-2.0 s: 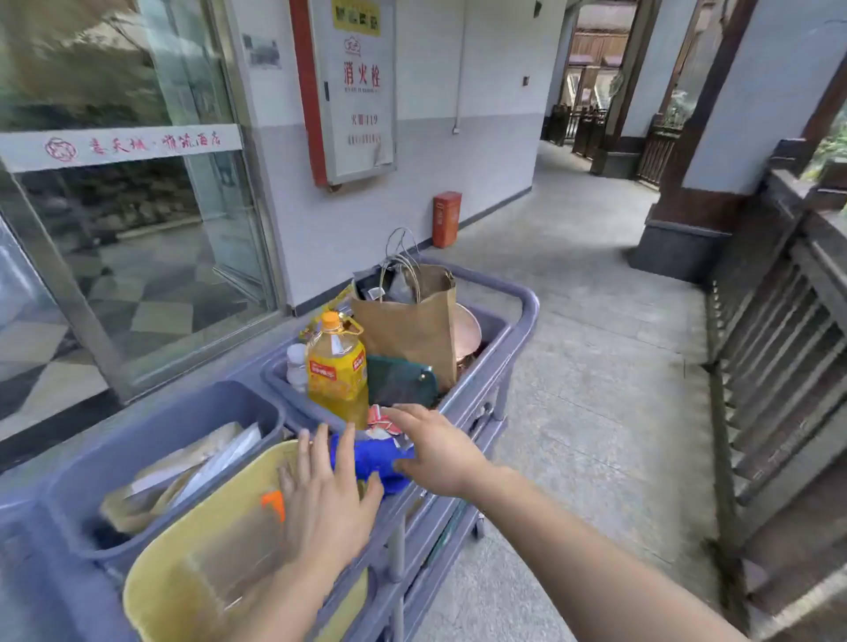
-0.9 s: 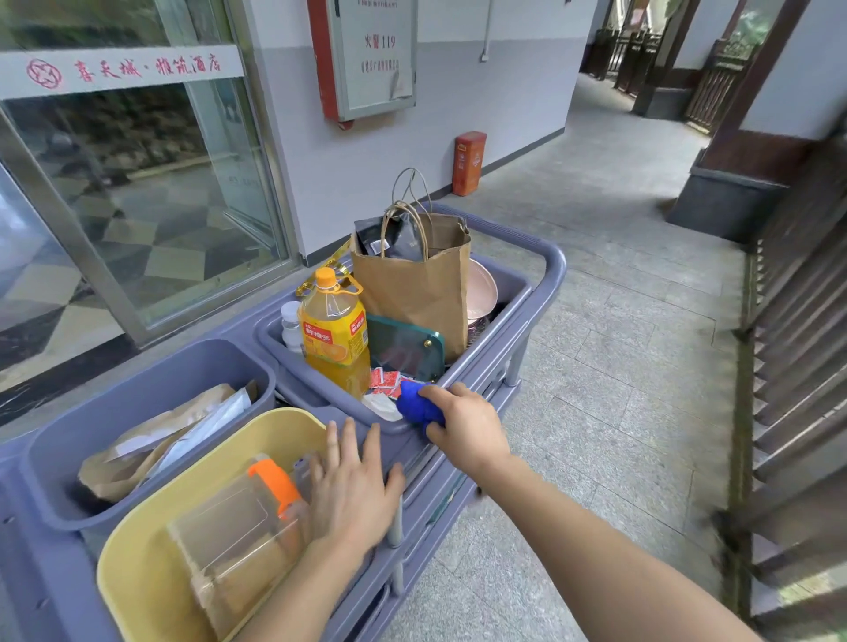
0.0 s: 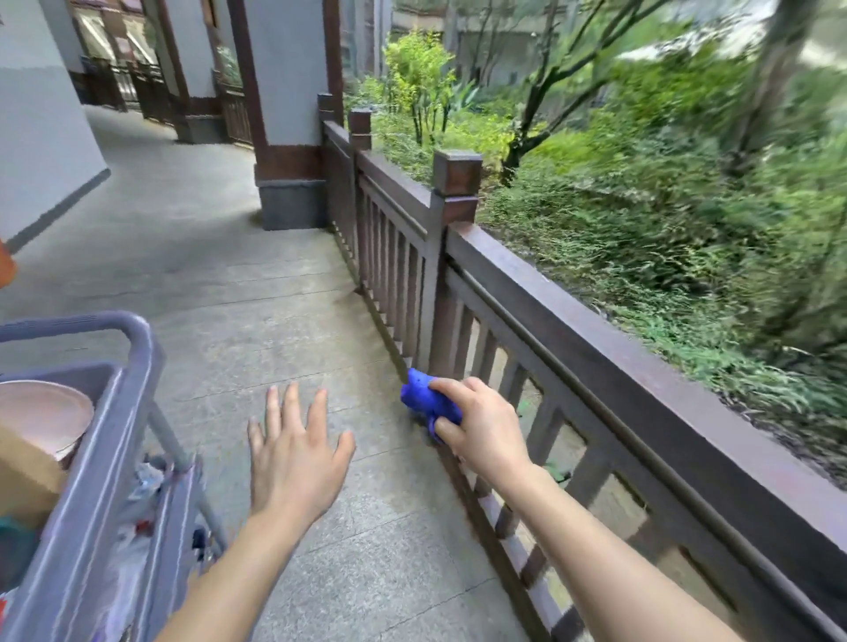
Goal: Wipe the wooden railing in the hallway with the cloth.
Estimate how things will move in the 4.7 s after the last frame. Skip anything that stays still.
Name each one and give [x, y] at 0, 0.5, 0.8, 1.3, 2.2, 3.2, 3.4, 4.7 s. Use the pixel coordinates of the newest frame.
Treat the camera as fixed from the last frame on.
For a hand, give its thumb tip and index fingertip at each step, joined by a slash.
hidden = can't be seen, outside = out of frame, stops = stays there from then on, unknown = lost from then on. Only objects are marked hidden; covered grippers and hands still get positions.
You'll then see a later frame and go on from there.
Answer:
blue cloth: [430, 400] [702, 443] outside [840, 512] outside [730, 418] [681, 393] [608, 338]
left hand: [344, 429]/[318, 388] [576, 422]/[558, 384] [706, 432]/[699, 399] [736, 443]/[740, 430] [741, 444]/[743, 429] [586, 305]/[588, 311] [579, 312]/[585, 311] [576, 312]/[584, 311]
right hand: [441, 421]/[432, 386] [707, 473]/[715, 429] outside [813, 516]/outside [846, 493]/outside [722, 415]/[746, 401] [660, 401]/[673, 385] [590, 347]/[601, 331]

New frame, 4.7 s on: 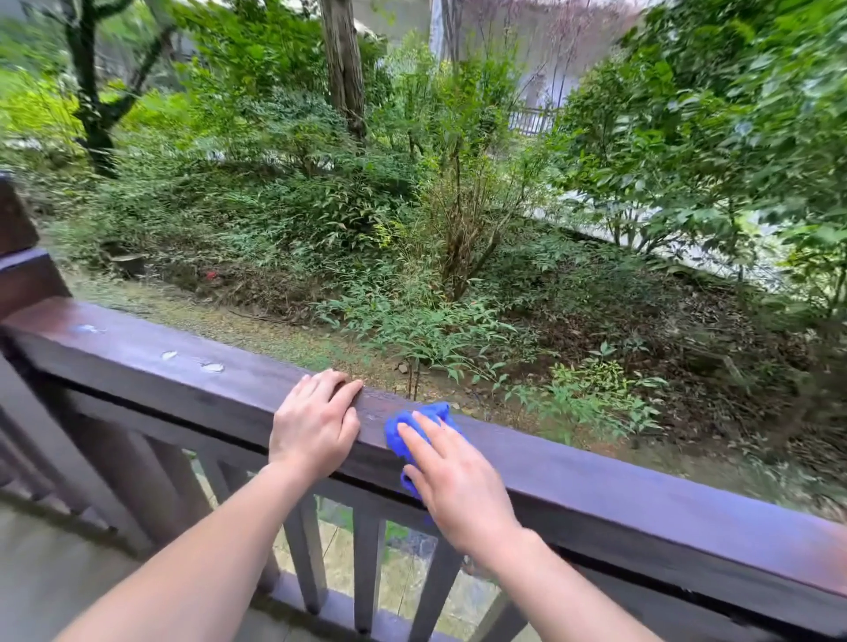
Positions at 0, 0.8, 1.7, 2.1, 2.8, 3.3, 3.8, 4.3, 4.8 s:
blue cloth: [417, 438] [364, 385] [259, 375] [242, 356] [213, 344] [207, 338] [229, 363] [197, 349] [144, 355]
left hand: [348, 409]/[351, 391] [313, 395]/[318, 382] [136, 334]/[152, 341] [138, 342]/[155, 340] [137, 343]/[150, 342] [139, 344]/[153, 340] [139, 344]/[153, 340] [142, 345]/[153, 342] [62, 313]/[84, 302]
right hand: [407, 472]/[403, 432] [356, 402]/[357, 372] [241, 400]/[250, 371] [236, 366]/[247, 340] [207, 354]/[220, 328] [199, 338]/[210, 309] [213, 380]/[234, 355] [188, 347]/[196, 332] [107, 374]/[130, 347]

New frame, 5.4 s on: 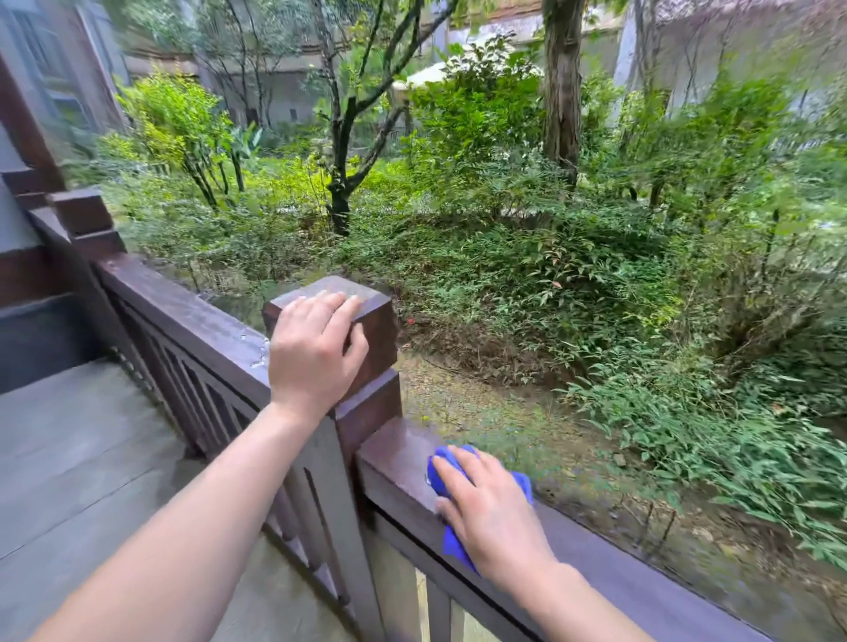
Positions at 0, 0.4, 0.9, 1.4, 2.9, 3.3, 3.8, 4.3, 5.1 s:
blue cloth: [466, 491] [442, 490] [408, 450] [404, 460] [271, 366] [266, 370] [251, 353] [239, 339] [206, 315]
left hand: [349, 317]/[350, 299] [345, 316]/[355, 301] [343, 318]/[352, 305] [341, 320]/[350, 308] [223, 340]/[229, 339] [222, 341]/[230, 339] [221, 341]/[229, 336] [220, 338]/[229, 338] [192, 313]/[199, 313]
right hand: [441, 508]/[444, 470] [415, 500]/[416, 473] [382, 439]/[391, 421] [384, 488]/[378, 446] [262, 345]/[281, 333] [254, 355]/[278, 341] [239, 335]/[261, 321] [227, 327]/[242, 315] [192, 304]/[208, 298]

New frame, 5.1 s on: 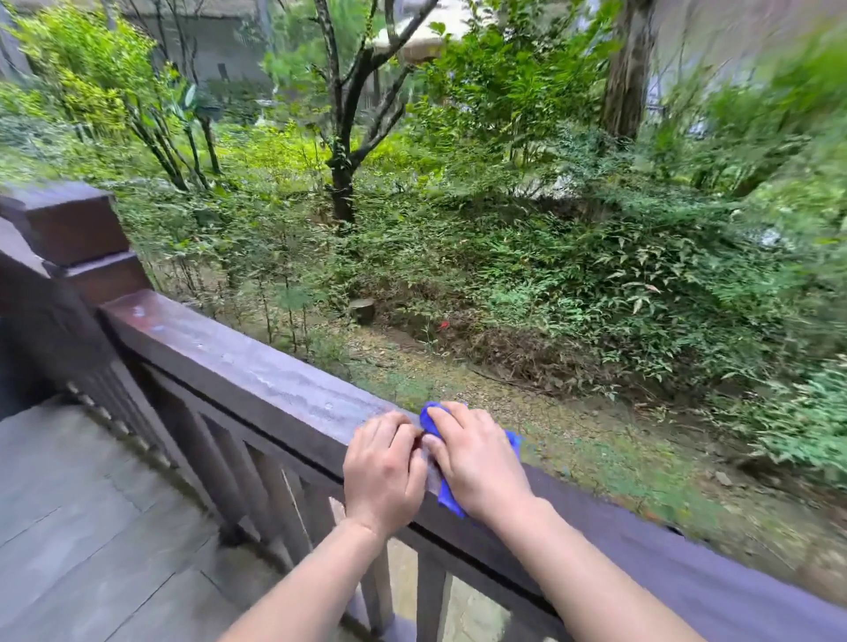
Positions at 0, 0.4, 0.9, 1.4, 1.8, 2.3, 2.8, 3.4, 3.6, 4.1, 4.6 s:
blue cloth: [454, 453] [534, 451] [448, 451] [361, 419] [320, 402] [326, 388] [305, 375] [269, 359] [248, 354] [207, 343] [201, 326]
left hand: [414, 447]/[416, 439] [404, 449]/[411, 444] [410, 450]/[413, 449] [282, 406]/[293, 400] [244, 350]/[256, 348] [241, 349]/[253, 351] [238, 347]/[252, 349] [241, 344]/[251, 352] [220, 334]/[242, 336] [64, 224]/[57, 198] [66, 203]/[60, 194]
right hand: [427, 436]/[432, 411] [529, 408]/[543, 391] [429, 455]/[446, 421] [339, 410]/[361, 390] [299, 405]/[325, 390] [312, 353]/[338, 362] [278, 396]/[309, 370] [249, 368]/[266, 349] [238, 363]/[253, 347] [184, 353]/[203, 343] [179, 336]/[196, 326]

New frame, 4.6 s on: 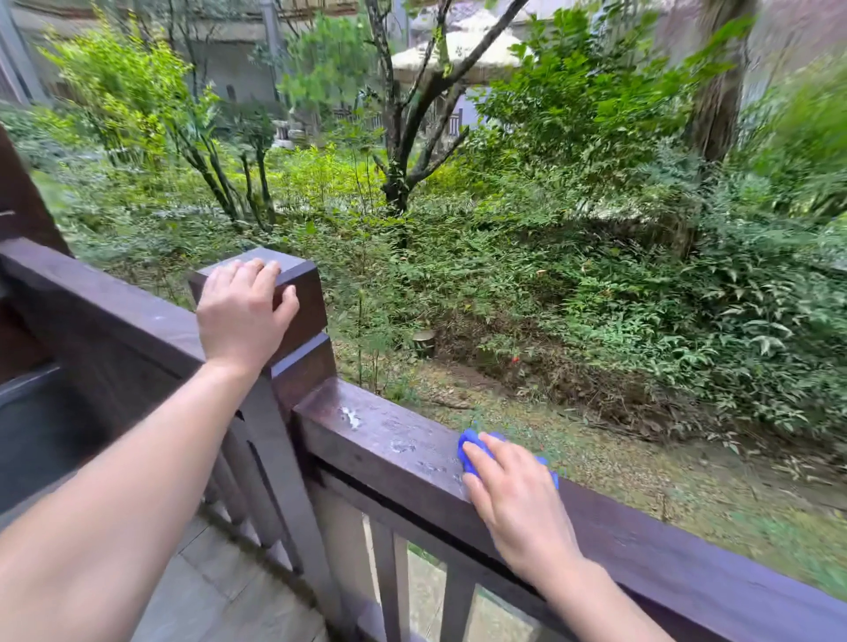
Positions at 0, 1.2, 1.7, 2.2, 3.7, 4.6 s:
blue cloth: [484, 458] [414, 449] [387, 419] [352, 409] [352, 405] [434, 424]
right hand: [465, 478]/[465, 452] [384, 486]/[382, 455] [374, 410]/[377, 386] [332, 390]/[341, 380] [342, 384]/[358, 374] [429, 395]/[442, 384]

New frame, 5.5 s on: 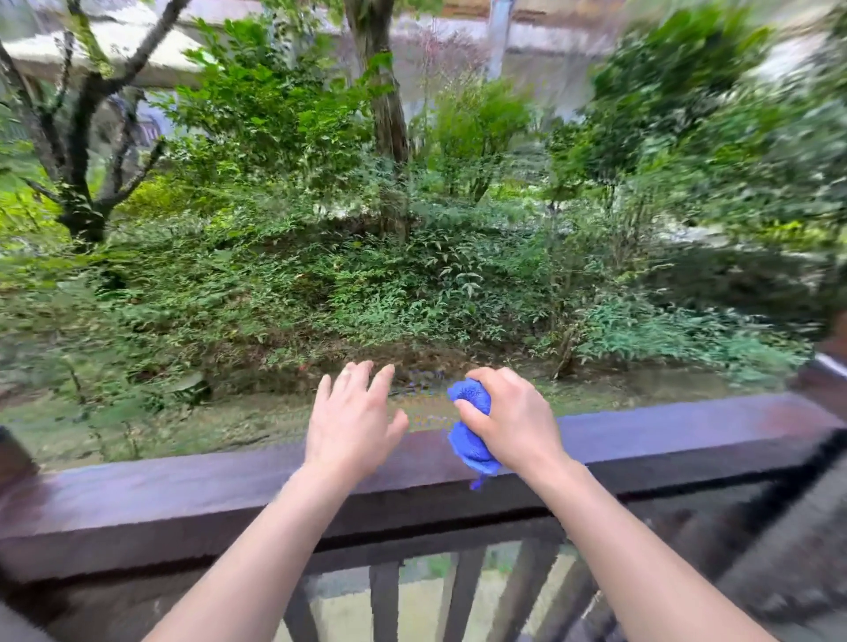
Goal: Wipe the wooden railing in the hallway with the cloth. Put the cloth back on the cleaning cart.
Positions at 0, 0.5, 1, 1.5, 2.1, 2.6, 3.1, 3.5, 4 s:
blue cloth: [474, 428] [755, 495] outside outside outside outside outside outside hidden
left hand: [402, 404]/[389, 358] [681, 446]/[654, 397] outside outside outside outside outside outside unknown
right hand: [460, 401]/[469, 378] [744, 457]/[747, 433] outside outside outside outside outside outside unknown

